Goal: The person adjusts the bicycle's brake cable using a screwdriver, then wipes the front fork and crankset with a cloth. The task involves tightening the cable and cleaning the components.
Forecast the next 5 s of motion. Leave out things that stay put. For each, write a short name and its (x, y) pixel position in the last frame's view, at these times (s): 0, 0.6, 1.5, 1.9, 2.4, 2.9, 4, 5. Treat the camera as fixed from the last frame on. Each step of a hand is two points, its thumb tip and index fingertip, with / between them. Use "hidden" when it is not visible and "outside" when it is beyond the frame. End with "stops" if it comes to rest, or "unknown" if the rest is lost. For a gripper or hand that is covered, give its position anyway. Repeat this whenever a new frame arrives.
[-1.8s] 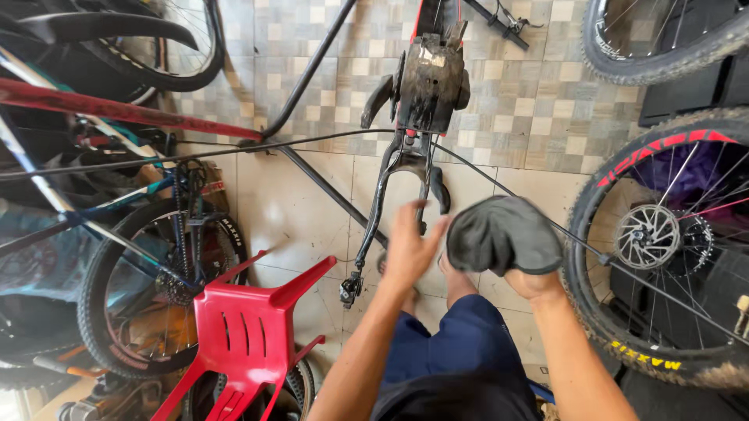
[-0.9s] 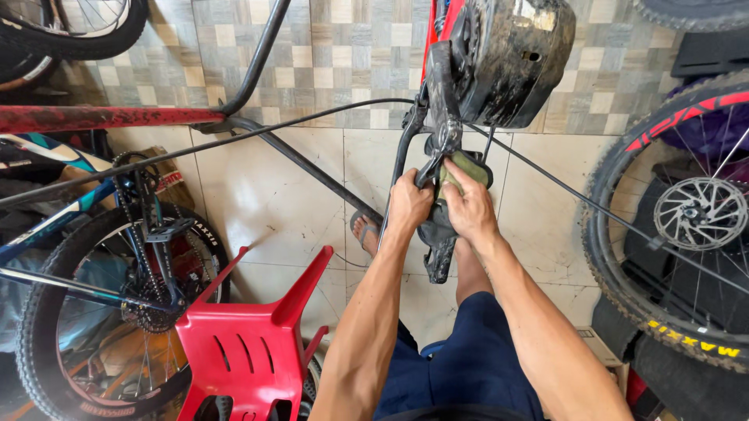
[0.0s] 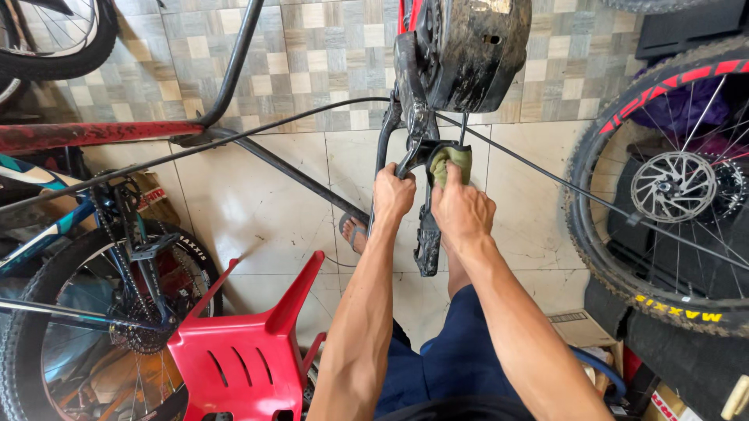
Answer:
green and grey cloth: (449, 165) (487, 199) (421, 181) (431, 166) (440, 154) (443, 144) (459, 152) (457, 161)
red and black bicycle frame: (454, 99) (452, 96) (445, 91) (446, 95) (450, 97) (449, 92) (447, 86) (453, 86)
right hand: (438, 184)/(451, 162) (496, 192)/(490, 184) (426, 166)/(416, 153) (420, 179)/(431, 147) (456, 166)/(456, 141) (458, 146)/(462, 146) (472, 175)/(464, 159) (462, 173)/(455, 153)

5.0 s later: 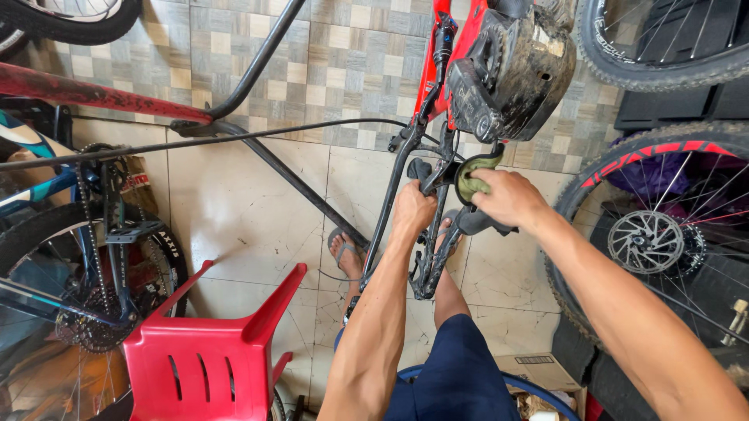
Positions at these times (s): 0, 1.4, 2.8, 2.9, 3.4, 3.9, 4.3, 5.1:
green and grey cloth: (475, 185) (454, 149) (445, 151) (446, 151) (446, 152) (450, 162) (560, 214) (538, 225)
right hand: (479, 197)/(473, 178) (451, 182)/(443, 163) (449, 179)/(440, 162) (449, 178)/(440, 166) (447, 177)/(439, 165) (458, 184)/(466, 166) (608, 196)/(574, 180) (577, 212)/(548, 197)

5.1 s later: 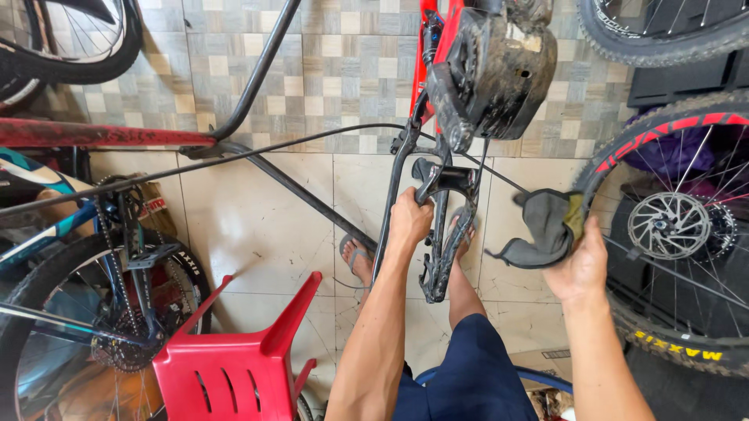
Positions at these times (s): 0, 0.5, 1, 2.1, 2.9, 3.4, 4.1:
green and grey cloth: (544, 228) (481, 197) (480, 220) (470, 213) (484, 181) (472, 180) (496, 208)
red and black bicycle frame: (470, 119) (474, 122) (466, 123) (465, 125) (466, 124) (468, 123) (492, 131)
left hand: (427, 197)/(420, 200) (423, 198)/(416, 205) (420, 199)/(413, 207) (416, 199)/(412, 203) (414, 202)/(411, 205) (417, 200)/(413, 204) (417, 222)/(401, 214)
right hand: (584, 213)/(553, 198) (485, 196)/(472, 204) (487, 220)/(468, 225) (461, 222)/(470, 228) (465, 215)/(471, 208) (468, 206)/(466, 193) (503, 206)/(492, 203)

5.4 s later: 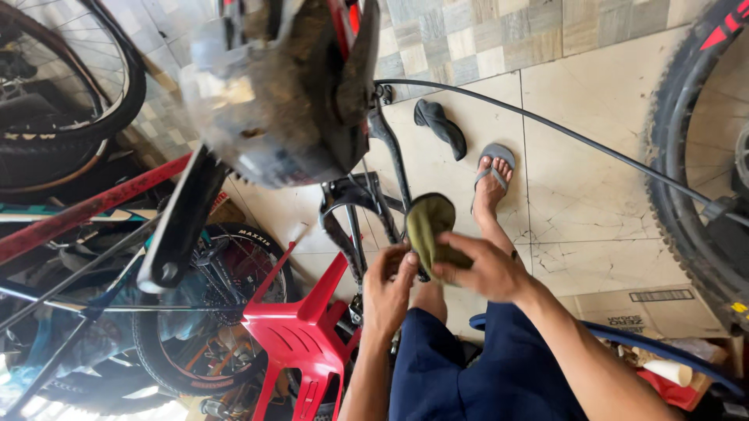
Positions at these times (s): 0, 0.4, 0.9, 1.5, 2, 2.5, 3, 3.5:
green and grey cloth: (431, 234) (424, 312) (379, 330) (506, 281) (519, 145) (418, 198) (419, 190) (416, 180)
red and black bicycle frame: (316, 152) (316, 152) (316, 152) (316, 152) (316, 152) (347, 150) stops
left hand: (411, 253)/(404, 246) (361, 291)/(372, 284) (325, 326)/(339, 309) (424, 277)/(427, 274) (373, 215)/(366, 202) (380, 188)/(376, 181) (382, 188)/(379, 182) (379, 190)/(372, 180)
right hand: (436, 264)/(430, 246) (470, 304)/(469, 264) (426, 348)/(422, 305) (616, 298)/(623, 301) (445, 178)/(440, 162) (407, 173)/(408, 165) (406, 179)/(405, 163) (403, 182)/(405, 157)

